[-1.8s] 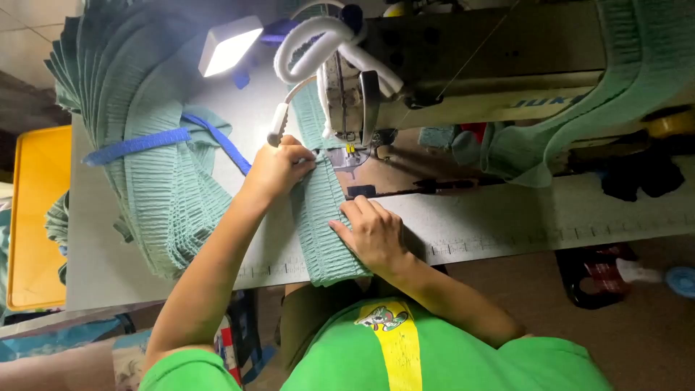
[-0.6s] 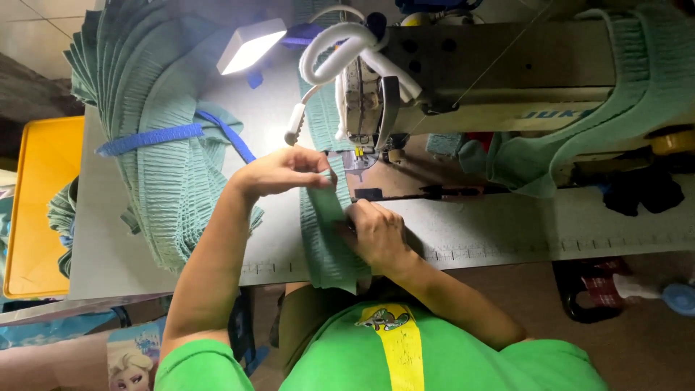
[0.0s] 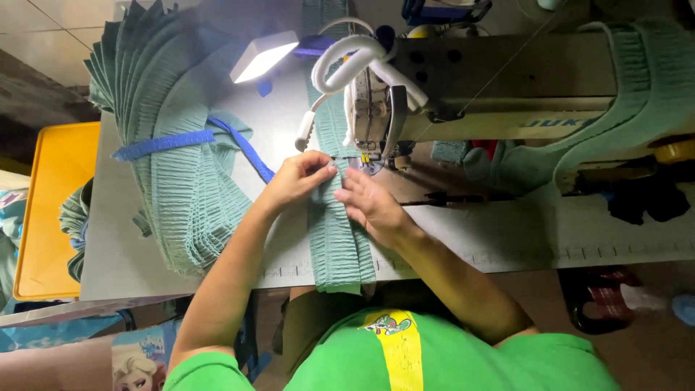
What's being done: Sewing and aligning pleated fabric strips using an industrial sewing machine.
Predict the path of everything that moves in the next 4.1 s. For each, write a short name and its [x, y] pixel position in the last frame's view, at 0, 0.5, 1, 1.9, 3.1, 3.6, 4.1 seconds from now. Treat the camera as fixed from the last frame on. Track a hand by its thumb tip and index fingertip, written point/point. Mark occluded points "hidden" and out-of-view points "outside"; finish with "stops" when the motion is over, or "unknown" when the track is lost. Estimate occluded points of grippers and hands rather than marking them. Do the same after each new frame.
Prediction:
mint green pleated fabric strip: [339, 230] [341, 238] [344, 239] [336, 227] [346, 217] [350, 214] [353, 223]
left hand: [333, 170]/[334, 168] [336, 172]/[337, 171] [337, 163]/[336, 164] [343, 158]/[325, 128] [358, 168]/[360, 159] [353, 182]/[334, 186] [346, 185]/[339, 191]
right hand: [332, 192]/[344, 169] [348, 282]/[341, 275] [354, 317]/[346, 316] [346, 221]/[345, 186] [358, 211]/[361, 173] [367, 230]/[378, 217] [369, 226]/[379, 230]

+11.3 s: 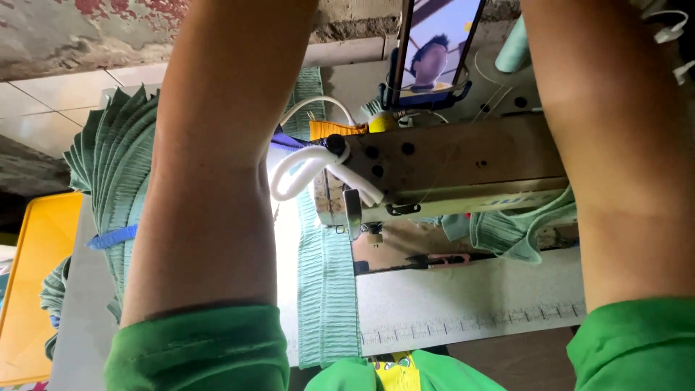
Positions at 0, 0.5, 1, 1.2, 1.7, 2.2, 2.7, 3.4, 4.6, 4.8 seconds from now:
mint green pleated fabric strip: [328, 293] [328, 293] [328, 293] [323, 297] [327, 301] [335, 298] [333, 296] [322, 302] outside outside

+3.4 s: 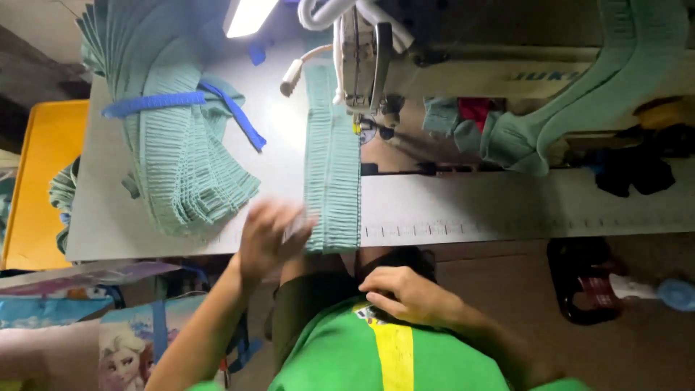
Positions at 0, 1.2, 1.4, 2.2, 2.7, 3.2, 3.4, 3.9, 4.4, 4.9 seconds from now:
mint green pleated fabric strip: [332, 174] [333, 250] [326, 257] [304, 244] [301, 235] [297, 222] [296, 217] [296, 223] [323, 185] [336, 163]
left hand: [310, 220]/[321, 212] [330, 359]/[326, 353] [322, 347]/[320, 345] [286, 319]/[286, 313] [278, 321]/[286, 312] [277, 336]/[275, 333] [233, 346]/[235, 343] [214, 348]/[215, 346] [212, 300]/[221, 293] [353, 198]/[351, 194]
right hand: [366, 292]/[364, 289] [358, 355]/[377, 340] [351, 372]/[339, 368] [292, 357]/[287, 364] [282, 341]/[270, 345] [436, 378]/[444, 385] unknown

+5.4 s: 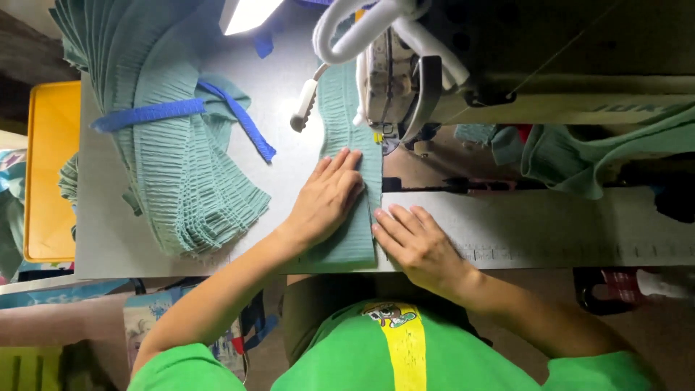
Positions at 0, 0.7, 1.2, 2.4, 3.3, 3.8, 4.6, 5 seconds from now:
mint green pleated fabric strip: [356, 174] [343, 156] [349, 176] [349, 141] [343, 93] [340, 80] stops
mint green pleated fabric strip: hidden hidden hidden hidden hidden hidden [167, 186] [143, 200]
loose green knit fabric piece: [614, 147] [614, 147] [614, 147] [614, 147] [614, 147] [564, 160] [541, 135] [541, 135]
left hand: [363, 186]/[355, 183] [358, 140]/[351, 133] [372, 289]/[367, 289] [372, 202]/[375, 196] [370, 153]/[373, 137] [331, 187]/[333, 183] [168, 231]/[160, 233] [125, 236]/[132, 234]
right hand: [390, 242]/[374, 226] [383, 164]/[376, 157] [370, 230]/[382, 223] [369, 230]/[371, 224] [388, 165]/[379, 146] [562, 196]/[594, 163] [295, 256]/[281, 253] [204, 248]/[202, 241]

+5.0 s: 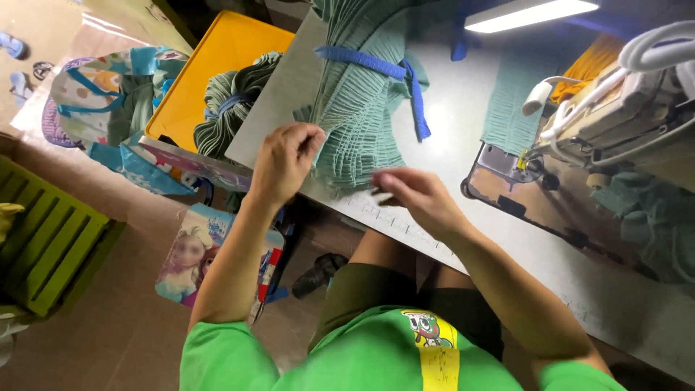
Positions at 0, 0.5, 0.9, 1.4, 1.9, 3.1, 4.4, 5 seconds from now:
mint green pleated fabric strip: [353, 119] [418, 190] [496, 228] [484, 229] [474, 232] [455, 218] [469, 218] [481, 213]
left hand: [325, 139]/[326, 141] [392, 198]/[432, 223] [513, 155]/[513, 158] [519, 186]/[527, 161] [500, 182]/[500, 175] [485, 190]/[489, 178] [491, 160]/[495, 158] [491, 161]/[486, 160]
right hand: [384, 177]/[373, 173] [421, 280]/[417, 273] [491, 359]/[485, 354] [453, 301]/[440, 298] [453, 300]/[441, 297] [442, 302]/[434, 284] [445, 297]/[445, 315] [483, 192]/[492, 176]

